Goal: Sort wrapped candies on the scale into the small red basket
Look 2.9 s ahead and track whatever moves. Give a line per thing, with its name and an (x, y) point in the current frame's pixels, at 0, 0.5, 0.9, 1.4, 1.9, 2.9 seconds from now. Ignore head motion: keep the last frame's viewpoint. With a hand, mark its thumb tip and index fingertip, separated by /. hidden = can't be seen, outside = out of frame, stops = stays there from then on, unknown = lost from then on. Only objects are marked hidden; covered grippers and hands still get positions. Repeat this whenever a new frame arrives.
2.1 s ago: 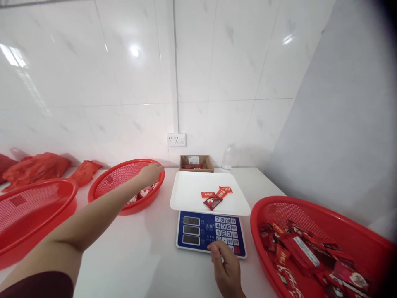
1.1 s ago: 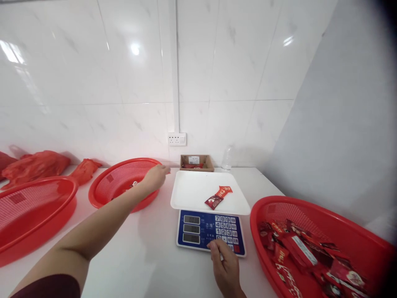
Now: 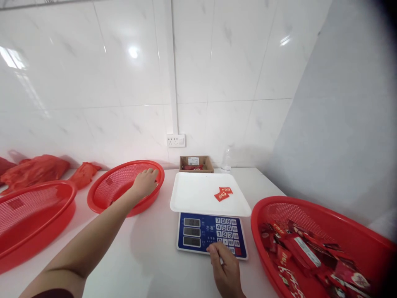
small orange-red candy packet: (221, 196) (225, 196) (173, 176) hidden hidden hidden
small orange-red candy packet: (226, 190) (226, 190) (226, 190) (226, 190) (205, 189) hidden
left hand: (158, 180)/(161, 177) (226, 199)/(223, 193) (173, 180)/(175, 180) (217, 197)/(218, 189) (202, 189)/(205, 187) outside
right hand: (211, 246)/(208, 258) (211, 244)/(208, 256) (211, 245)/(208, 257) (208, 247)/(208, 259) (209, 246)/(208, 259) (283, 274)/(268, 262)

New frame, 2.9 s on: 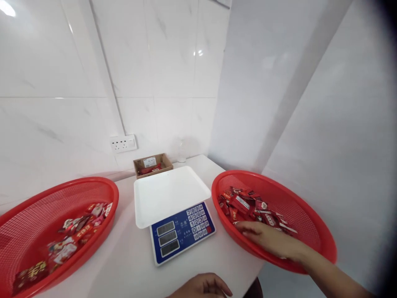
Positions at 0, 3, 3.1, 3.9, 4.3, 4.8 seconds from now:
large red packet with gold circle: hidden hidden hidden (214, 270) (203, 270) (188, 211)
right hand: (242, 233)/(232, 229) (242, 209)/(231, 194) (246, 204)/(236, 189) (210, 285)/(195, 253) (209, 269)/(206, 269) (195, 200)/(194, 200)

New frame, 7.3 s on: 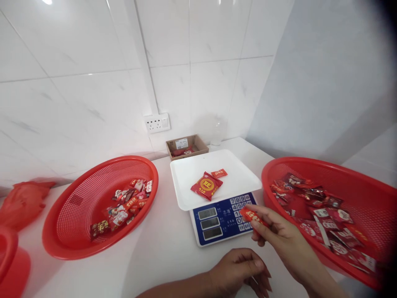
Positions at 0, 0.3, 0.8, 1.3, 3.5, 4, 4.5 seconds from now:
orange-red candy packet with gold print: (252, 216) (246, 193) (222, 174) stops
right hand: (250, 218)/(243, 207) (244, 195)/(237, 186) (205, 197)/(199, 186) (224, 196)/(219, 181) (292, 191)/(290, 188) (282, 201)/(274, 197) (315, 181)/(322, 180)

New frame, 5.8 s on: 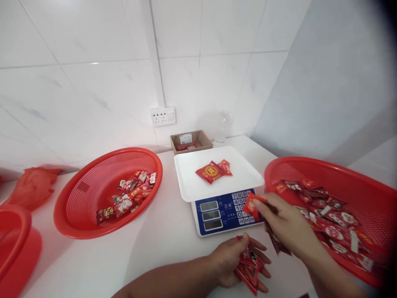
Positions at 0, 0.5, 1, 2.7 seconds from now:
small orange-red candy packet: (252, 205) (225, 182) stops
maroon and white candy packet: (278, 240) (262, 233) (260, 238) (239, 174)
red packet with black character: (249, 269) (257, 261) (249, 254) hidden
left hand: (245, 229)/(263, 247) (257, 253)/(265, 251) (246, 238)/(253, 247) unknown
right hand: (252, 200)/(247, 200) (251, 203)/(247, 196) (253, 224)/(249, 219) (231, 188)/(225, 180)

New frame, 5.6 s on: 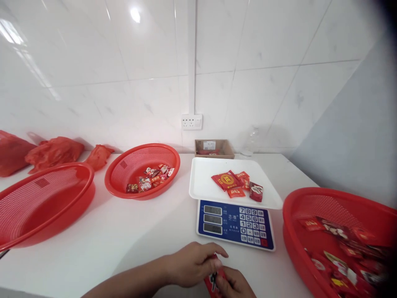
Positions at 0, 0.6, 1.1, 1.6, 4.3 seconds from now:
maroon and white candy packet: (256, 192) (256, 192) (256, 192) (256, 192) (174, 151)
red packet with black character: (214, 280) hidden hidden hidden (212, 266)
left hand: (218, 260)/(226, 256) (168, 196)/(166, 181) (192, 194)/(190, 175) (164, 178)/(162, 168) (181, 152)/(175, 150)

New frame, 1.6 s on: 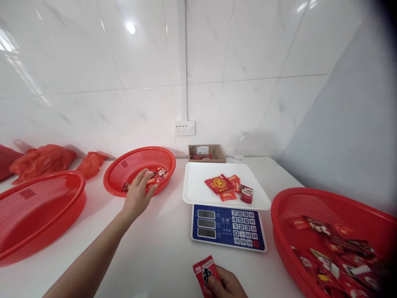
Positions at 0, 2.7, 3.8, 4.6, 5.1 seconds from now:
maroon and white candy packet: (246, 194) (167, 157) hidden hidden hidden
red packet with black character: hidden (207, 272) (233, 222) (221, 191) (221, 191)
tiny red wrapped candy: hidden hidden (247, 256) (223, 172) (223, 172)
left hand: (157, 184)/(156, 174) (174, 157)/(169, 156) (215, 251)/(214, 259) (221, 271)/(211, 269) (222, 276)/(215, 271)

